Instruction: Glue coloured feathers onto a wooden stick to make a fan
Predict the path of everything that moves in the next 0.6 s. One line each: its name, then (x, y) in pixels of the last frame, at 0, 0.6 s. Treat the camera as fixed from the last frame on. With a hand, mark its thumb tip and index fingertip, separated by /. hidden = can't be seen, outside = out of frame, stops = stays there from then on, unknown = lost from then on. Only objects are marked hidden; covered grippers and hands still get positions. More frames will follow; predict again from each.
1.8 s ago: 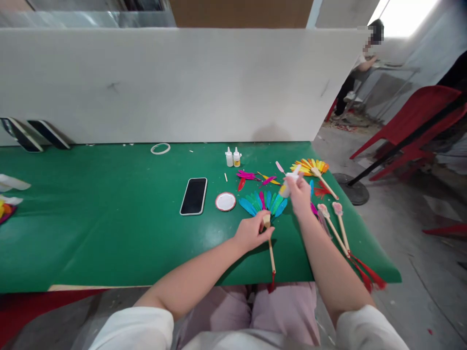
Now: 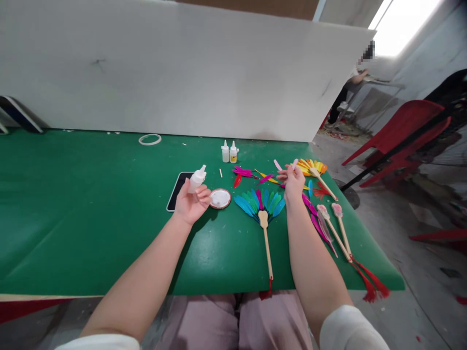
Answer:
white glue bottle with yellow label: (197, 180) (197, 195)
small pale pink feather: (295, 164) (276, 167)
left hand: (188, 174)/(198, 184) (196, 179)/(199, 190)
right hand: (290, 161)/(286, 165) (272, 166)/(269, 168)

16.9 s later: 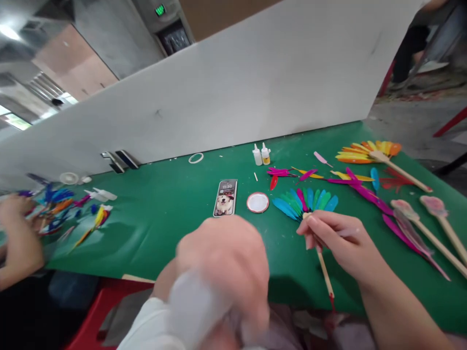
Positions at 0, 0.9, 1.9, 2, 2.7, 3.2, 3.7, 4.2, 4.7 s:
white glue bottle with yellow label: (198, 306) (200, 193) (198, 193) (198, 192) (201, 196) (191, 183) (213, 168) (200, 165) (212, 165)
small pale pink feather: (344, 233) (220, 231) (214, 232) (206, 236) (302, 253) (286, 213) (252, 157) (246, 160) (249, 157)
left hand: (270, 311)/(269, 298) (188, 183)/(203, 186) (184, 184)/(201, 185) (184, 184)/(202, 186) (191, 190)/(206, 183) (179, 168)/(191, 173) (220, 148)/(219, 164) (191, 140)/(208, 160) (209, 145)/(225, 165)
right hand: (308, 218)/(302, 238) (218, 230)/(222, 211) (207, 232)/(216, 231) (202, 235)/(216, 235) (302, 252)/(306, 256) (279, 212)/(300, 223) (239, 159)/(244, 176) (235, 164)/(240, 180) (237, 160)/(240, 176)

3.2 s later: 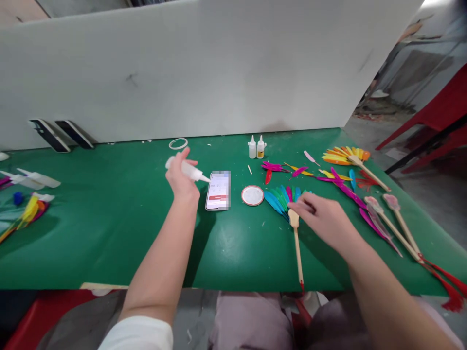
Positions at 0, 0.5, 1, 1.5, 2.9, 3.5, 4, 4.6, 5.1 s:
white glue bottle with yellow label: (187, 170) (230, 153) (220, 147) (229, 149) (262, 159) (258, 160) (249, 158) (206, 142) (212, 144)
small pale pink feather: (295, 205) (279, 145) (269, 148) (274, 144) (293, 143) (289, 144) (281, 150) (302, 134) (291, 141)
left hand: (174, 150)/(187, 158) (241, 130)/(238, 148) (214, 112)/(228, 143) (232, 124)/(240, 151) (259, 149)/(270, 170) (269, 161)/(268, 172) (257, 157)/(255, 168) (224, 127)/(228, 138) (224, 125)/(229, 144)
right hand: (288, 205)/(308, 215) (268, 145)/(262, 166) (259, 151)/(257, 170) (261, 147)/(258, 165) (265, 149)/(261, 127) (261, 151)/(258, 138) (260, 148)/(263, 162) (278, 131)/(269, 142) (268, 139)/(260, 154)

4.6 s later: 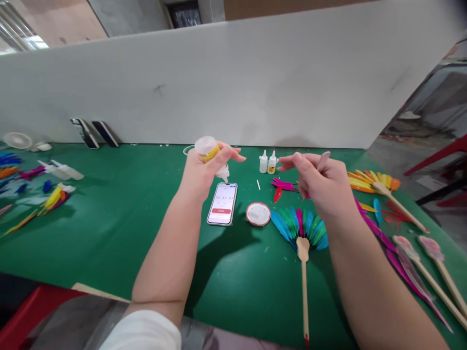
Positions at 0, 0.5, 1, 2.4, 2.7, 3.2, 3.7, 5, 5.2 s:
white glue bottle with yellow label: (212, 158) (218, 162) (234, 167) (244, 166) (238, 165) (233, 171) (267, 180) (273, 196) (272, 197)
small pale pink feather: (323, 160) (308, 167) (310, 167) (321, 162) (319, 163) (316, 165) hidden (300, 174) (300, 175)
left hand: (233, 145)/(236, 155) (232, 144)/(237, 162) (252, 152)/(248, 170) (249, 146)/(257, 154) (237, 140)/(251, 153) (233, 142)/(248, 156) (286, 189)/(280, 160) (287, 197)/(280, 210) (285, 199)/(278, 213)
right hand: (293, 153)/(282, 164) (281, 162)/(270, 175) (286, 158)/(273, 176) (303, 152)/(279, 168) (298, 154)/(279, 173) (294, 155)/(273, 169) (270, 179)/(303, 192) (268, 176)/(286, 194) (266, 179)/(284, 195)

